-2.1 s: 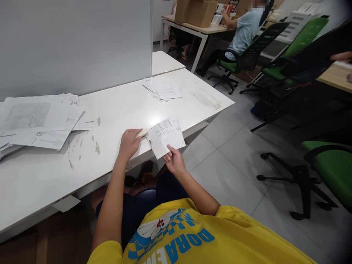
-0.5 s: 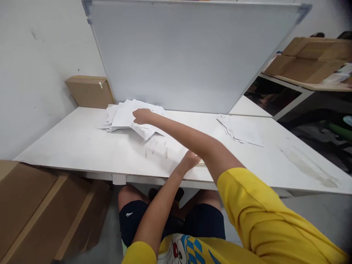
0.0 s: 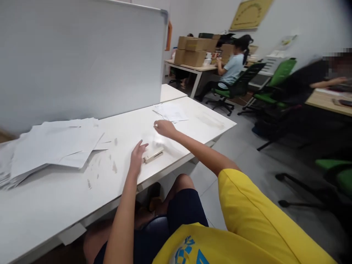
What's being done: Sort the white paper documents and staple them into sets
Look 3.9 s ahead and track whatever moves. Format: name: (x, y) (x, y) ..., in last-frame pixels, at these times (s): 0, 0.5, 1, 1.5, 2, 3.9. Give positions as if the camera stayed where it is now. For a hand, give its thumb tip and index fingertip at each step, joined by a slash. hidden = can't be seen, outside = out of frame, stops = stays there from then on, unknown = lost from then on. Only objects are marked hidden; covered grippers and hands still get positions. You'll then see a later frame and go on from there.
white paper set with printed table: hidden (175, 112) (173, 114) (176, 117) (177, 145) (182, 144)
left hand: (144, 145)/(143, 141) (143, 144)/(143, 140) (143, 144)/(143, 141) (143, 144)/(144, 141) (144, 144)/(145, 142) (173, 145)/(170, 133)
right hand: (155, 127)/(155, 127) (174, 119)/(178, 119) (175, 121)/(178, 121) (176, 125)/(184, 120) (185, 160)/(186, 145) (190, 132)/(187, 126)

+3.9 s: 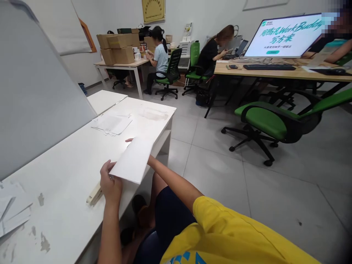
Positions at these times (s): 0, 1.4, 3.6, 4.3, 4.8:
cream stapler: (95, 194) (110, 184) (100, 191) stops
white paper set with printed table: (133, 160) (139, 173) outside stops
left hand: (117, 172)/(107, 161) (110, 187)/(110, 179) (64, 214)/(53, 198) (81, 204)/(77, 190) (61, 209)/(67, 197)
right hand: (127, 150)/(124, 143) (143, 186)/(139, 178) (134, 157)/(132, 152) (115, 137)/(120, 130) (115, 140)/(123, 131)

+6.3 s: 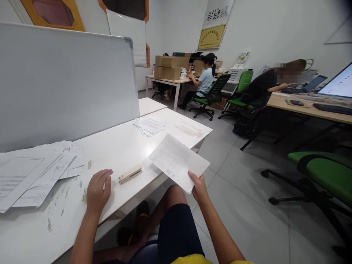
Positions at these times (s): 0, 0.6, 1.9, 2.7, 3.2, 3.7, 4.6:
cream stapler: (130, 175) hidden (137, 175) (139, 170) (139, 174) (139, 178) (135, 174)
white paper set with grey printed block: (179, 161) (153, 160) (168, 173) (168, 176) (94, 163) (63, 169) (24, 177)
left hand: (110, 178)/(114, 173) (134, 168)/(133, 163) (137, 174)/(139, 168) (137, 172)/(140, 165) (140, 173)/(140, 167) (144, 174)/(140, 166) (132, 168)/(131, 163)
right hand: (189, 171)/(187, 167) (167, 155)/(165, 153) (180, 169)/(180, 170) (183, 169)/(182, 170) (116, 169)/(114, 166) unknown

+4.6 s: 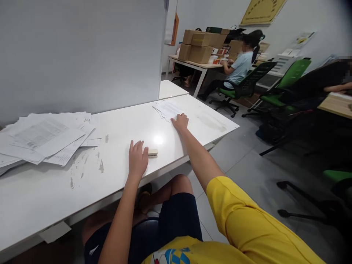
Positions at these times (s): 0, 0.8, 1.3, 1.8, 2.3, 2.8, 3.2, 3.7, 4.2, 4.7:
white paper set with paragraphs: (169, 109) (169, 110) (178, 107) (175, 107) (177, 108) (189, 167) (180, 158) (179, 172) (181, 160) (180, 163)
left hand: (146, 148)/(144, 142) (144, 150)/(146, 143) (145, 151)/(147, 144) (145, 151)/(147, 144) (158, 165)/(158, 157) (178, 171)/(178, 167) (173, 167)/(179, 164) (172, 162)/(173, 151) (151, 151)/(153, 145) (154, 155)/(159, 150)
right hand: (172, 118)/(176, 118) (173, 118)/(176, 118) (171, 118)/(178, 115) (174, 116)/(176, 116) (188, 123)/(185, 122) (199, 196)/(193, 183) (186, 187)/(179, 177) (193, 176)/(188, 174) (180, 168)/(179, 171) (178, 170)/(177, 176)

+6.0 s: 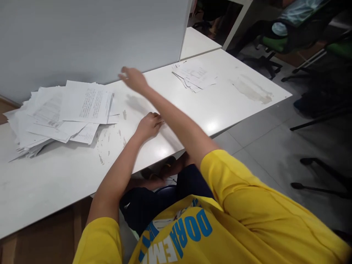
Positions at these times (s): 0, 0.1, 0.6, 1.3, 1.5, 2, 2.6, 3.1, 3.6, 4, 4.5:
cream stapler: (160, 119) (161, 117) (159, 117) (153, 121) stops
white paper set with printed form: hidden hidden (195, 73) (198, 66) (188, 85) (189, 79) (172, 76) (172, 100) (187, 123) (203, 162) (206, 199)
plain white paper sheets: hidden hidden hidden hidden hidden hidden (190, 79) (218, 73) (213, 82) stops
left hand: (162, 122)/(164, 114) (161, 121)/(163, 113) (161, 119)/(162, 112) (176, 123)/(177, 107) (187, 101)/(187, 99) (190, 85)/(188, 83) (174, 75)/(173, 82) (182, 99)/(178, 97) (188, 132)/(184, 127) (190, 162)/(187, 156) (175, 169)/(170, 151)
right hand: (120, 74)/(126, 74) (141, 70)/(147, 68) (188, 85)/(196, 81) (209, 90)/(205, 81) (200, 104)/(197, 98) (203, 98)/(196, 91) (205, 90)/(202, 82) (226, 108)/(231, 90) (196, 153)/(185, 136) (216, 146)/(204, 137) (203, 172)/(195, 170)

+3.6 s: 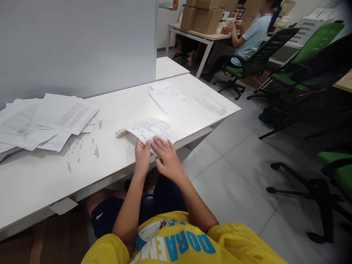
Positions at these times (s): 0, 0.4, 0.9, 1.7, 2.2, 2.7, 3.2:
cream stapler: (122, 133) (122, 133) (122, 133) (136, 138) (144, 140) stops
white paper set with printed form: (150, 132) (164, 168) (166, 204) (178, 137) (168, 147) (166, 151) (166, 149)
left hand: (150, 140)/(149, 136) (151, 166)/(153, 162) (136, 172)/(137, 157) (137, 131)/(136, 121) (145, 142)/(146, 136) (143, 141)/(145, 132) (145, 143)/(145, 133)
right hand: (159, 158)/(148, 143) (173, 151)/(168, 145) (165, 176)/(161, 176) (172, 154)/(169, 145) (164, 151)/(167, 142) (162, 158)/(167, 147) (159, 155)/(164, 146)

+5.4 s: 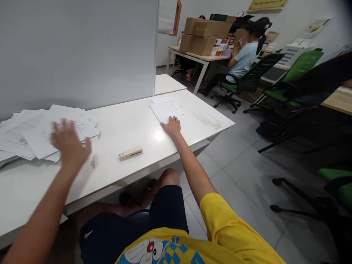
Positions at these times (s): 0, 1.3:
plain white paper sheets: (166, 111) (168, 103)
right hand: (162, 123)/(171, 117) (178, 118)/(177, 112)

